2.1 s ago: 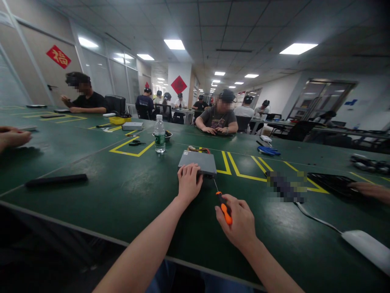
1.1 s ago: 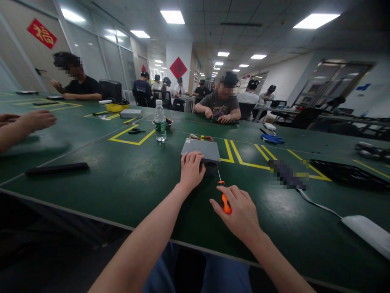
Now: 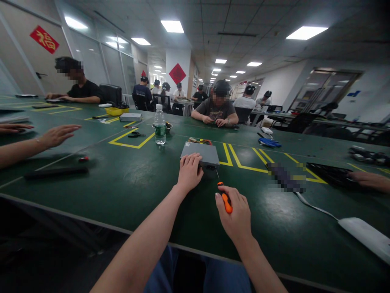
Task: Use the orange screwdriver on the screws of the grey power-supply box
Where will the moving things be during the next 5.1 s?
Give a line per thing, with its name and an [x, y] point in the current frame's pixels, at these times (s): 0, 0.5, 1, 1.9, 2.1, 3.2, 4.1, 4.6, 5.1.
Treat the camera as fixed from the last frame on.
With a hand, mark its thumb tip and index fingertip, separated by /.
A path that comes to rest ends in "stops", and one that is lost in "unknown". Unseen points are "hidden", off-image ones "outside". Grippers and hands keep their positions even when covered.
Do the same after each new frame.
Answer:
orange and black screwdriver: [223, 192] [224, 192] [223, 192] [223, 196] [224, 196] [216, 195] stops
left hand: [201, 168]/[204, 159] [201, 167]/[204, 159] [197, 161]/[193, 151] [193, 160]/[185, 154] [194, 160]/[186, 154] [195, 160]/[187, 154] [204, 169]/[205, 159] stops
right hand: [218, 196]/[219, 190] [218, 195]/[221, 189] [218, 196]/[220, 189] [218, 201]/[219, 195] [219, 200]/[219, 195] [213, 200]/[211, 193] [211, 199]/[215, 194] [207, 202]/[210, 195] [209, 203]/[208, 198]

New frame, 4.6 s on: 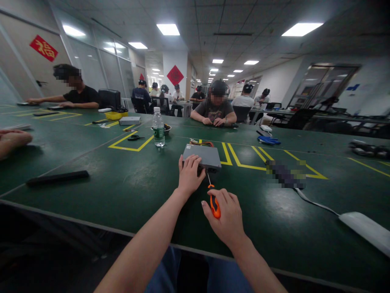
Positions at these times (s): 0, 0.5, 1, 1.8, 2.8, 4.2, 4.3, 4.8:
orange and black screwdriver: [213, 195] [212, 195] [212, 194] [213, 195] [211, 195] [229, 194] stops
right hand: [205, 201]/[208, 195] [207, 202]/[206, 198] [208, 201]/[207, 195] [211, 199]/[209, 195] [211, 201]/[209, 199] [227, 200]/[228, 196] stops

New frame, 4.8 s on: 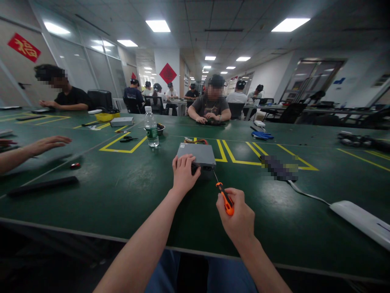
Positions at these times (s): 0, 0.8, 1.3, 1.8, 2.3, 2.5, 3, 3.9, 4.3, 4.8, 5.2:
orange and black screwdriver: [223, 193] [220, 194] [224, 193] [223, 192] [221, 194] [224, 192] [223, 191] [219, 194] [215, 196] [211, 193] [206, 191]
right hand: [220, 197]/[223, 192] [217, 200]/[217, 197] [223, 196]/[225, 193] [218, 196]/[223, 191] [216, 199]/[217, 193] [221, 196]/[224, 192] [220, 196]/[224, 191] [217, 200]/[215, 194] [213, 200]/[211, 195] [209, 198]/[206, 192] [204, 196]/[203, 194]

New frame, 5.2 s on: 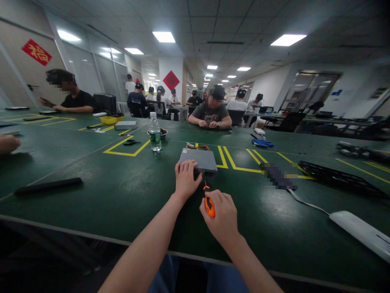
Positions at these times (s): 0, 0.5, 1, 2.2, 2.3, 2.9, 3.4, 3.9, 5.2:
right hand: [206, 201]/[205, 199] [206, 203]/[207, 196] [207, 200]/[210, 193] [207, 203]/[206, 199] [206, 204]/[204, 200] [204, 202]/[204, 197] [205, 201]/[206, 194] [205, 200]/[209, 193] [204, 201]/[206, 193]

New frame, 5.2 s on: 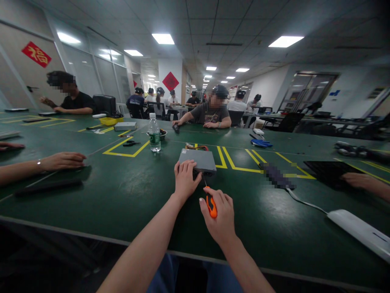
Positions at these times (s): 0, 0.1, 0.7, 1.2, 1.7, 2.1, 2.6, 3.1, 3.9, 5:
orange and black screwdriver: [209, 196] [210, 195] [208, 197] [207, 197] [220, 198] [220, 197] [223, 198] [221, 200] [222, 196] [221, 199]
right hand: [203, 200]/[205, 192] [206, 199]/[209, 191] [207, 204]/[204, 197] [203, 201]/[202, 196] [217, 201]/[215, 197] [215, 200]/[215, 195] [219, 202]/[220, 199] [218, 205]/[218, 200] [216, 199]/[222, 193] [217, 203]/[220, 198]

